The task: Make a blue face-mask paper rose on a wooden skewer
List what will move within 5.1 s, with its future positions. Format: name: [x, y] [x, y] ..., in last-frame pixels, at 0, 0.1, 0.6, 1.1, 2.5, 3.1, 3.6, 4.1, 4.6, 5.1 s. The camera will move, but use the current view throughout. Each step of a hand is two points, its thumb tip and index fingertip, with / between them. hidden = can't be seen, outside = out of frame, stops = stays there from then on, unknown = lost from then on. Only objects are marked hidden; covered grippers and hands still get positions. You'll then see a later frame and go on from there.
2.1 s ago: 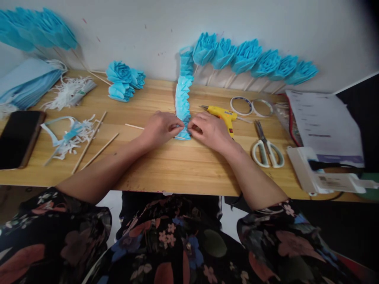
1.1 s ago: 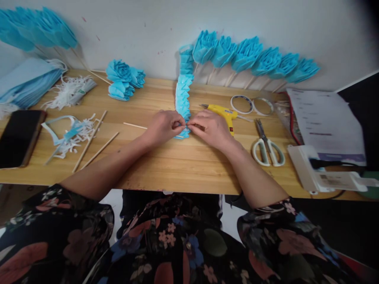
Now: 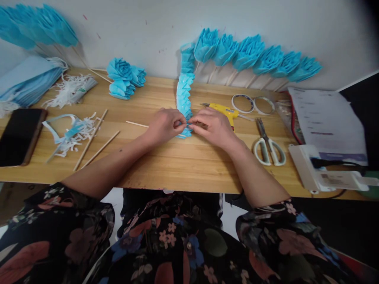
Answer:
left hand: [183, 125]/[183, 127] [184, 124]/[183, 127] [180, 125]/[182, 127] [181, 125]/[183, 127] [174, 126]/[181, 129] [176, 125]/[183, 128] [179, 128]/[186, 131] [181, 129]/[187, 133] [180, 129]/[187, 132] [177, 120]/[178, 123]
right hand: [189, 125]/[189, 126] [188, 125]/[188, 128] [190, 125]/[190, 129] [189, 126]/[190, 129] [191, 126]/[190, 129] [198, 128]/[190, 132] [203, 125]/[192, 130] [201, 126]/[191, 130] [202, 126]/[193, 131] [200, 122]/[195, 124]

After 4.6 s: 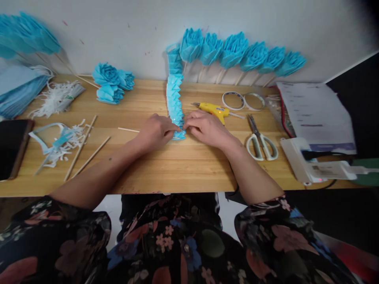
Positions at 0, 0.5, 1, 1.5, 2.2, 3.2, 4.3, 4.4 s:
long ruffled blue mask strip: [174, 97] [174, 97] [174, 97] [174, 97] [170, 99] [170, 90] stops
wooden skewer with blue petal tip: [138, 132] [138, 132] [138, 132] [138, 132] [172, 167] [163, 158] stops
left hand: [172, 130]/[179, 133] [167, 122]/[169, 125] [167, 128]/[165, 132] [166, 128]/[164, 131] [181, 157]/[186, 155] [187, 117]/[186, 120] [187, 113]/[184, 118] [187, 113]/[184, 118]
right hand: [193, 127]/[184, 132] [191, 123]/[186, 124] [192, 124]/[191, 129] [189, 128]/[189, 131] [191, 124]/[190, 124] [194, 117]/[192, 120] [192, 126]/[190, 129] [192, 128]/[191, 130]

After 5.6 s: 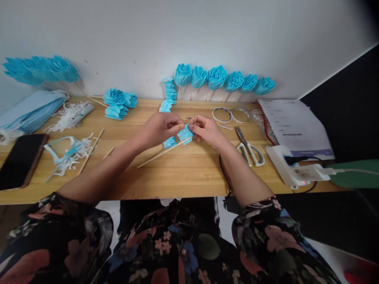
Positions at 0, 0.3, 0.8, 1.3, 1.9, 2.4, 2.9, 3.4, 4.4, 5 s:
wooden skewer with blue petal tip: [164, 152] [175, 148] [169, 145] [173, 141] [136, 161] [154, 161] [161, 168] stops
small blue and white mask piece: [186, 131] [186, 132] [182, 134] [178, 134] [176, 130] [182, 120] [182, 120] [178, 126] [177, 135] [178, 124]
left hand: [182, 125]/[179, 131] [184, 143]/[182, 143] [176, 140]/[176, 140] [182, 135]/[178, 132] [153, 112]/[151, 116] [185, 160]/[189, 159] [176, 141]/[180, 141] [178, 129]/[171, 134] [174, 135]/[172, 137] [172, 124]/[170, 135]
right hand: [186, 127]/[189, 127] [184, 127]/[185, 121] [179, 129]/[178, 122] [179, 128]/[177, 121] [180, 128]/[179, 120] [187, 119]/[187, 115] [188, 118]/[187, 113] [183, 126]/[180, 116] [179, 130]/[178, 120] [177, 130]/[184, 136]

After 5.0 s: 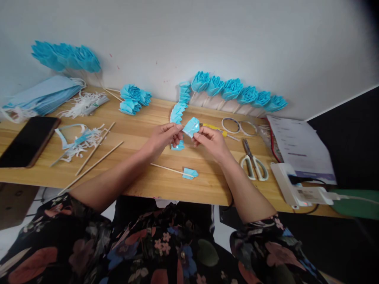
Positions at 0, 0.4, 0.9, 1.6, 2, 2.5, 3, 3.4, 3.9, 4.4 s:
small blue and white mask piece: [191, 127] [190, 128] [187, 128] [185, 132] [186, 132] [185, 128] [186, 130] [186, 132] stops
left hand: [186, 126]/[181, 137] [187, 137]/[185, 138] [184, 133]/[179, 139] [185, 140]/[179, 146] [185, 140]/[181, 146] [183, 137]/[177, 141] [183, 136]/[174, 144] [183, 139]/[175, 147] stops
right hand: [190, 134]/[194, 140] [189, 135]/[195, 142] [189, 137]/[191, 134] [191, 136]/[189, 138] [191, 134]/[193, 136] [191, 136]/[190, 138] [191, 135]/[194, 127] [192, 136]/[188, 125] [189, 138]/[184, 125] [192, 137]/[187, 122]

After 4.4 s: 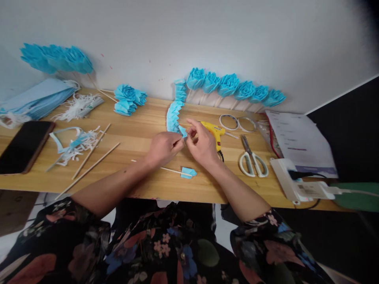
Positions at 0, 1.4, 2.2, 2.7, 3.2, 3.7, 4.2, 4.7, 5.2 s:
small blue and white mask piece: [183, 132] [185, 136] [183, 125] [185, 125] [185, 125] [184, 124] [181, 119] [184, 126] [184, 131]
left hand: [183, 139]/[172, 149] [184, 132]/[180, 143] [184, 133]/[176, 139] [182, 133]/[175, 140] [180, 132]/[174, 141] [183, 136]/[175, 141] [183, 131]/[175, 137] [183, 138]/[176, 143] [179, 141]/[171, 142]
right hand: [190, 136]/[184, 120] [192, 128]/[189, 122] [195, 125]/[196, 114] [190, 131]/[190, 118] [190, 131]/[190, 115] [194, 127]/[191, 116] [195, 124]/[194, 114] [191, 133]/[188, 119] [196, 137]/[189, 122]

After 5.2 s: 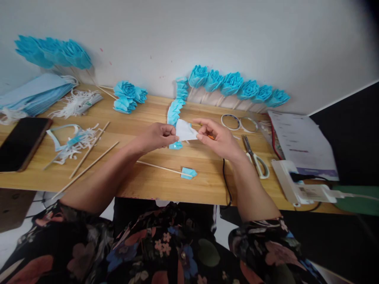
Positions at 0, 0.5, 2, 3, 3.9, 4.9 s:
small blue and white mask piece: [185, 131] [187, 126] [193, 122] [189, 124] [188, 129] [190, 134]
left hand: [180, 141]/[171, 142] [181, 125]/[175, 137] [180, 118]/[182, 128] [195, 141]/[193, 138] [187, 130]/[180, 139] [189, 138]/[181, 142]
right hand: [197, 137]/[190, 122] [195, 135]/[191, 117] [204, 124]/[203, 121] [198, 126]/[199, 122] [184, 137]/[190, 112] [198, 124]/[195, 113]

